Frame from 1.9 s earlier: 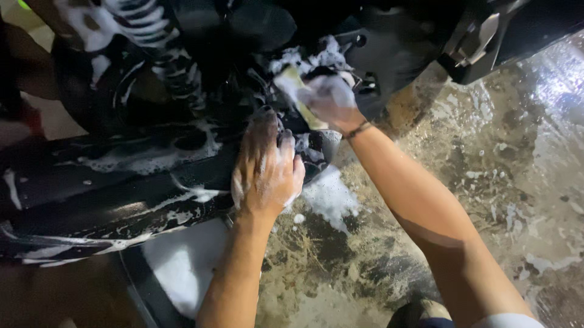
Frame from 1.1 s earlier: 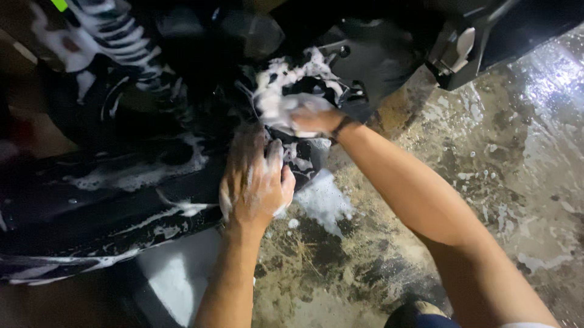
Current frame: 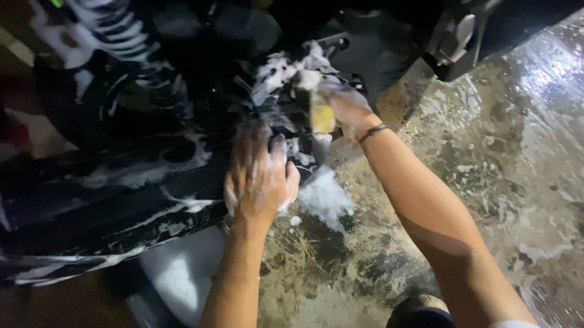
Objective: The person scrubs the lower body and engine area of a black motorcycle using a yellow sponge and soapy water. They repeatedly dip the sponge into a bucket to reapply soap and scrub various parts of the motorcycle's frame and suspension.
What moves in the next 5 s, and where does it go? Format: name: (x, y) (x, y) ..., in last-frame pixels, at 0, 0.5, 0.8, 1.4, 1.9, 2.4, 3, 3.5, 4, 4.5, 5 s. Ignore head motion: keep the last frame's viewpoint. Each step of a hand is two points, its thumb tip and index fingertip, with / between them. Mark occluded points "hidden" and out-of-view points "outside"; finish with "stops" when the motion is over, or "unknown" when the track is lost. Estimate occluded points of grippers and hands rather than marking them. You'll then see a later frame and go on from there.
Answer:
yellow sponge: (322, 113) (294, 102) (296, 100) (300, 104) (296, 106) (314, 150) (207, 291) (204, 292) (216, 293) (213, 287) (194, 291)
left hand: (289, 162)/(275, 135) (289, 160)/(276, 133) (286, 156)/(274, 131) (290, 160)/(277, 133) (303, 156)/(280, 133) (296, 176)/(279, 135) (205, 318)/(182, 273) (203, 305)/(193, 289) (210, 301)/(204, 290) (214, 293)/(202, 281) (194, 314)/(172, 290)
right hand: (320, 93)/(312, 97) (308, 116)/(309, 115) (308, 114)/(309, 113) (301, 109)/(294, 100) (297, 109)/(291, 99) (326, 161)/(308, 140) (208, 315)/(183, 289) (206, 299)/(196, 280) (219, 302)/(209, 285) (219, 301)/(209, 279) (203, 302)/(187, 274)

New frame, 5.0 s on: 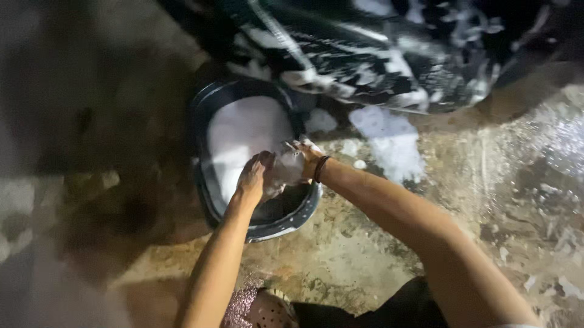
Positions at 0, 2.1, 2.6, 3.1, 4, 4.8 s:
yellow sponge: (283, 169) (486, 10) outside outside outside outside
left hand: (281, 185)/(271, 156) (467, 41)/(460, 12) (465, 47)/(465, 6) (469, 45)/(476, 4) (450, 56)/(462, 26) (456, 66)/(463, 34)
right hand: (282, 183)/(277, 154) (508, 18)/outside (504, 12)/outside outside outside outside

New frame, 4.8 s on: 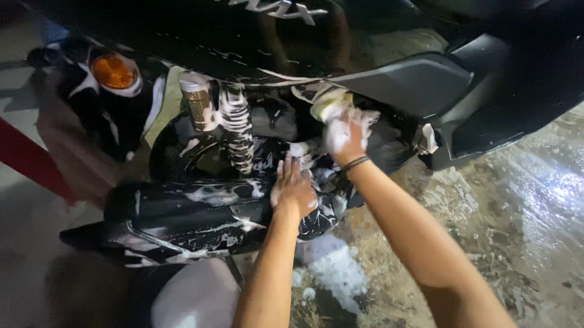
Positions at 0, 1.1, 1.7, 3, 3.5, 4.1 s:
yellow sponge: (330, 106) (335, 128) (373, 122) (367, 112) (337, 137) (353, 133)
left hand: (311, 191)/(307, 170) (317, 190)/(308, 169) (315, 190)/(308, 167) (315, 189)/(307, 173) (315, 187)/(310, 165) (327, 186)/(322, 160)
right hand: (337, 119)/(343, 106) (340, 123)/(344, 126) (366, 126)/(374, 110) (351, 115)/(358, 106) (330, 155)/(341, 137) (354, 159)/(354, 144)

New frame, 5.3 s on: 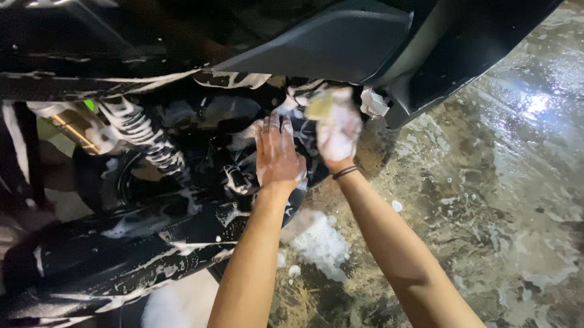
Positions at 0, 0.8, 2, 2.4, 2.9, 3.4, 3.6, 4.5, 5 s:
yellow sponge: (326, 107) (358, 114) (360, 125) (367, 127) (366, 129) (343, 132) (363, 131) (370, 128) (367, 124)
left hand: (299, 154)/(284, 118) (321, 145)/(329, 118) (305, 139)/(315, 111) (310, 148)/(319, 116) (314, 155)/(325, 115) (318, 149)/(325, 111) (319, 149)/(327, 112) (323, 154)/(330, 112) (325, 154)/(330, 111)
right hand: (325, 121)/(338, 105) (352, 119)/(358, 110) (357, 112)/(369, 114) (355, 127)/(362, 119) (365, 122)/(371, 123) (342, 145)/(351, 128) (363, 123)/(368, 121) (368, 122)/(374, 120) (372, 121)/(379, 118)

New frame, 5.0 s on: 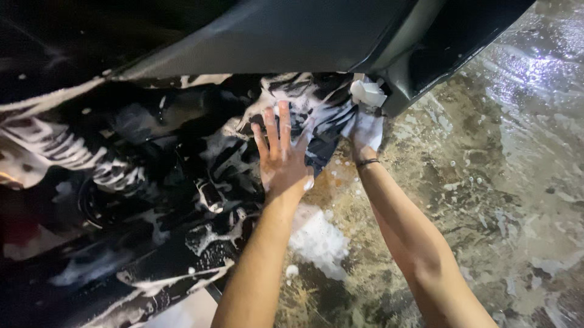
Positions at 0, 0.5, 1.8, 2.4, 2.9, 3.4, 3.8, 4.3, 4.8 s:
yellow sponge: (360, 122) (342, 147) (333, 160) (315, 128) (337, 163) (177, 59) (224, 166) outside outside
left hand: (312, 168)/(313, 120) (297, 156)/(311, 119) (291, 162)/(303, 132) (288, 162)/(287, 133) (279, 185)/(264, 148) (282, 165)/(277, 141) (275, 190)/(274, 177) outside outside
right hand: (365, 119)/(373, 114) (339, 148)/(343, 141) (338, 171)/(341, 156) (319, 149)/(320, 127) (332, 178)/(338, 162) (176, 69)/(159, 69) (249, 171)/(243, 162) outside outside

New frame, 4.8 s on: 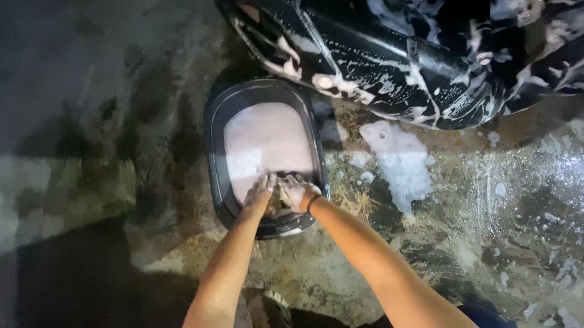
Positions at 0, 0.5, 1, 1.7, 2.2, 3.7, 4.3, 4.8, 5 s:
yellow sponge: (281, 193) (267, 187) (269, 191) (275, 197) (269, 167) (454, 102) (551, 3) outside outside
left hand: (277, 200)/(270, 192) (266, 210)/(258, 200) (279, 224)/(273, 210) (265, 209)/(261, 188) (269, 178)/(260, 149) (373, 142)/(381, 113) (466, 74)/(452, 57) stops
right hand: (286, 205)/(278, 180) (294, 205)/(292, 195) (284, 210)/(284, 197) (279, 191)/(279, 177) (276, 179)/(268, 154) (447, 137)/(456, 101) (486, 9)/outside unknown

